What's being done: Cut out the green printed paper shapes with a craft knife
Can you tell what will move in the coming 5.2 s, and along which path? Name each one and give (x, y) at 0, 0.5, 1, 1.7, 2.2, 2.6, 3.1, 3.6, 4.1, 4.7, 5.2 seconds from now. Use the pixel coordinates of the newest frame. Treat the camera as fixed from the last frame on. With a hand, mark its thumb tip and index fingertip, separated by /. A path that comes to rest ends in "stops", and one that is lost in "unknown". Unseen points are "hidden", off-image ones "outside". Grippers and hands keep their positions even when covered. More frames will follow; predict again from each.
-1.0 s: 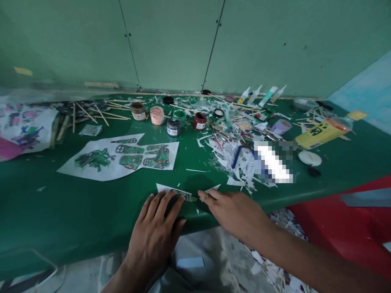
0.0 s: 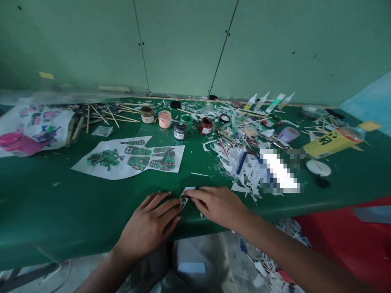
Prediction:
small green printed paper cutout: (184, 200) (184, 200) (184, 200) (184, 199) (185, 198) (183, 207) (188, 207) stops
red craft knife: hidden hidden hidden hidden hidden hidden (191, 206) (194, 193) (191, 192) hidden hidden
left hand: (177, 215)/(184, 208) (176, 213)/(184, 208) (175, 211)/(184, 207) (176, 211)/(184, 206) (175, 211)/(185, 205) (178, 213)/(186, 207) (182, 207)/(186, 204) (180, 208)/(189, 203) (182, 208)/(190, 204) (185, 208)/(192, 203) (184, 208)/(192, 200)
right hand: (194, 198)/(184, 194) (192, 198)/(182, 192) (193, 195)/(182, 192) (201, 199)/(185, 191) (215, 207)/(198, 194) (201, 197)/(197, 187) (196, 200)/(197, 189) (196, 193)/(198, 195) (195, 192)/(198, 195) (200, 195)/(200, 196) (209, 201)/(208, 202)

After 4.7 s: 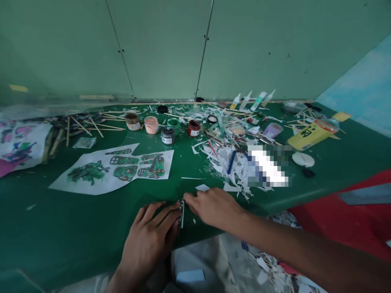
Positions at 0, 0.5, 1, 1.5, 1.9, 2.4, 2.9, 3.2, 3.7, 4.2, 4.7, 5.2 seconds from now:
small green printed paper cutout: (181, 214) (182, 214) (180, 217) (180, 220) (186, 219) (187, 219) (189, 221) (185, 221) (184, 218) (158, 237) (147, 187) (161, 143)
red craft knife: hidden hidden (188, 187) (188, 181) (188, 211) (187, 211) (185, 207) (190, 202) (196, 196) (206, 184) (217, 183) (217, 183)
left hand: (176, 219)/(183, 211) (176, 218)/(184, 209) (173, 221)/(182, 214) (175, 222)/(182, 216) (178, 222)/(184, 209) (178, 221)/(184, 210) (179, 222)/(184, 210) (179, 222)/(184, 213) (176, 226)/(182, 213) (150, 225)/(162, 227) (138, 185)/(149, 190) (130, 179)/(131, 159)
right hand: (193, 202)/(193, 203) (202, 207)/(201, 208) (186, 192)/(189, 189) (189, 187)/(189, 184) (188, 200)/(190, 199) (188, 201)/(190, 203) (196, 203)/(190, 203) (196, 209)/(189, 206) (195, 198)/(199, 191) (200, 183)/(198, 172) (152, 175)/(151, 173) (163, 129)/(163, 133)

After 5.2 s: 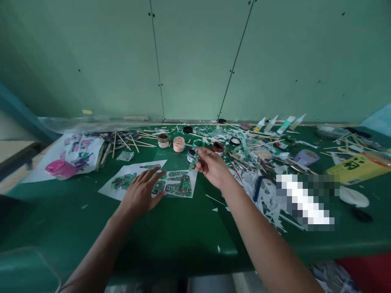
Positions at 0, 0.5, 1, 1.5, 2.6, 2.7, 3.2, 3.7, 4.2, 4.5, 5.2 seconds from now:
small green printed paper cutout: (194, 162) (192, 175) (180, 189) (181, 192) (183, 193) (182, 193) hidden hidden hidden (194, 184) (194, 184)
white sheet with green printed shapes: (144, 181) (144, 181) (144, 181) (144, 181) (144, 181) (144, 181) (144, 181) (147, 183) (141, 194) (139, 195) (137, 192)
left hand: (162, 190)/(164, 172) (175, 209)/(174, 202) (171, 213)/(176, 208) (169, 211)/(176, 206) (167, 214)/(179, 204) (167, 215)/(180, 204) (169, 215)/(177, 207) (136, 198)/(135, 183) (127, 211)/(123, 209) (133, 216)/(135, 202) (137, 215)/(137, 207)
right hand: (197, 150)/(195, 153) (192, 164)/(193, 165) (176, 180)/(175, 183) (177, 181)/(176, 184) (179, 183)/(176, 179) (176, 188)/(175, 179) (181, 186)/(174, 182) (169, 214)/(165, 194) (180, 189)/(178, 178) (202, 177)/(194, 170) outside

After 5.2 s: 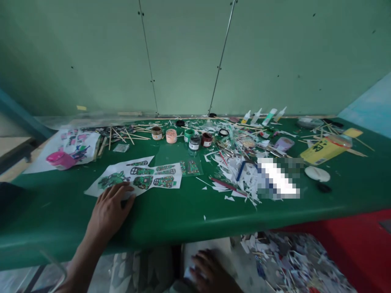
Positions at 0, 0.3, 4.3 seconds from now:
left hand: (133, 195)/(133, 190) (132, 195)/(133, 191) outside/(143, 278)
right hand: (189, 285)/(186, 276) (208, 272)/(201, 271) (245, 283)/(245, 290)

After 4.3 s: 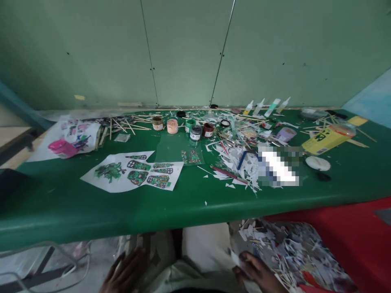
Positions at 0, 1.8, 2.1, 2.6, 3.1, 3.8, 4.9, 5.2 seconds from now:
red craft knife: (227, 173) (227, 173) (227, 173) (222, 170) (223, 166) (178, 183) (178, 189) (180, 191)
white sheet with green printed shapes: (129, 173) (129, 173) (129, 173) (132, 176) (150, 181) (155, 184) stops

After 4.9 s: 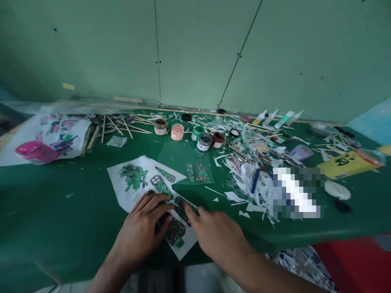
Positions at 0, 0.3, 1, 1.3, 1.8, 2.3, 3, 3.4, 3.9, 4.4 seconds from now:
red craft knife: (181, 211) (182, 214) hidden hidden hidden hidden (187, 192) (188, 194) (205, 190) (207, 226)
white sheet with green printed shapes: (153, 200) (153, 200) (154, 199) (154, 199) (154, 199) (156, 199) (169, 202) (168, 201) (169, 201) (154, 202)
white-edged strip with green printed shape: hidden hidden hidden hidden hidden hidden hidden hidden (188, 224) (208, 227)
left hand: (168, 215)/(175, 208) (169, 215)/(176, 208) (169, 215)/(178, 205) (170, 215)/(178, 205) (170, 215)/(178, 205) (169, 216)/(179, 207) (165, 225)/(181, 214) (162, 224)/(182, 210) (164, 224)/(180, 211) (160, 224)/(167, 209)
right hand: (202, 224)/(186, 205) (204, 224)/(186, 205) (215, 231)/(193, 210) (220, 233)/(196, 212) (222, 237)/(199, 213) (249, 252)/(225, 233) (189, 200)/(183, 199) (188, 200)/(184, 199) (205, 197)/(201, 196) (207, 234)/(202, 221)

